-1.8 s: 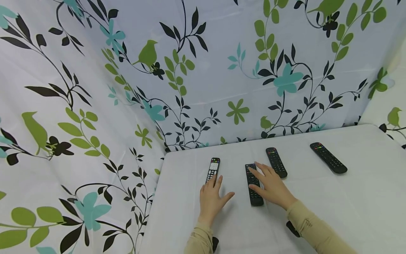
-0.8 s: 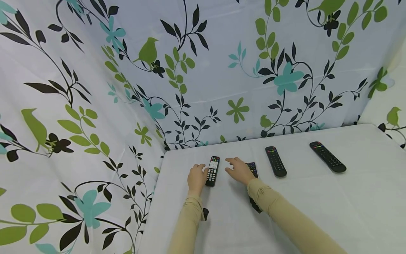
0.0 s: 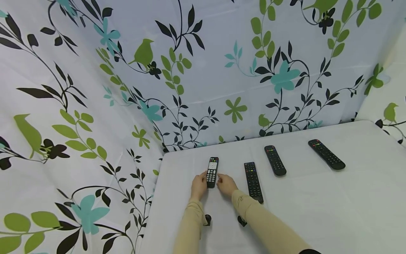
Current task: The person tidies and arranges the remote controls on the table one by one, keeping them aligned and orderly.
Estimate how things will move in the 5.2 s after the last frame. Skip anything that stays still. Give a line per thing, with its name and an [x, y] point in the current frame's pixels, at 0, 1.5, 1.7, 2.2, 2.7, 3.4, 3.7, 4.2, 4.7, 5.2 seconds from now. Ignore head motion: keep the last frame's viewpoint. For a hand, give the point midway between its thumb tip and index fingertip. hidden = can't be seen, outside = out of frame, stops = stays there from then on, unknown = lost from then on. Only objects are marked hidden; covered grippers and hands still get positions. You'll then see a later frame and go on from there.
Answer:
small remote with white buttons: [212, 172] [217, 182] [219, 184] [221, 189] stops
left hand: [203, 174] [210, 185] [211, 187] [214, 192] [214, 192] [228, 177] [240, 182] [246, 191] [242, 193] [241, 191]
right hand: [214, 178] [218, 187] [220, 189] [223, 194] [224, 194] [238, 174] [256, 179] [257, 190] stops

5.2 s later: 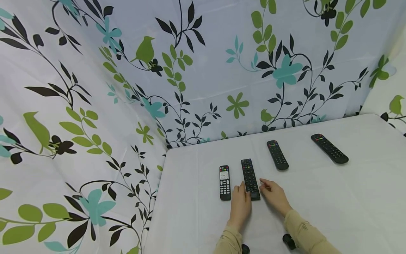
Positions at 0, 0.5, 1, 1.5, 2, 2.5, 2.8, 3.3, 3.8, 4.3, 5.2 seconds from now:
rounded black remote: [277, 155] [277, 155] [277, 155] [278, 156] [277, 159] [275, 167] [273, 171] [274, 175] stops
left hand: [243, 185] [262, 173] [271, 162] [272, 161] [271, 166] [268, 175] [267, 180] [267, 184] [267, 186] [266, 186] [281, 180]
right hand: [258, 184] [276, 168] [286, 157] [283, 159] [282, 164] [280, 172] [280, 176] [280, 181] [280, 183] [281, 183] [301, 173]

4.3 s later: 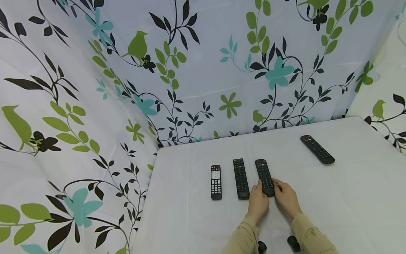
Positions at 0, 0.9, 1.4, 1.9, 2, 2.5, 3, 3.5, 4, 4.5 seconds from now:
long rounded black remote: [317, 150] [317, 150] [317, 150] [317, 149] [317, 149] [322, 148] [321, 149] [315, 151] [307, 156] [299, 164]
left hand: [257, 186] [271, 179] [294, 166] [294, 166] [294, 166] [288, 170] [289, 171] stops
right hand: [271, 183] [290, 173] [331, 152] unknown

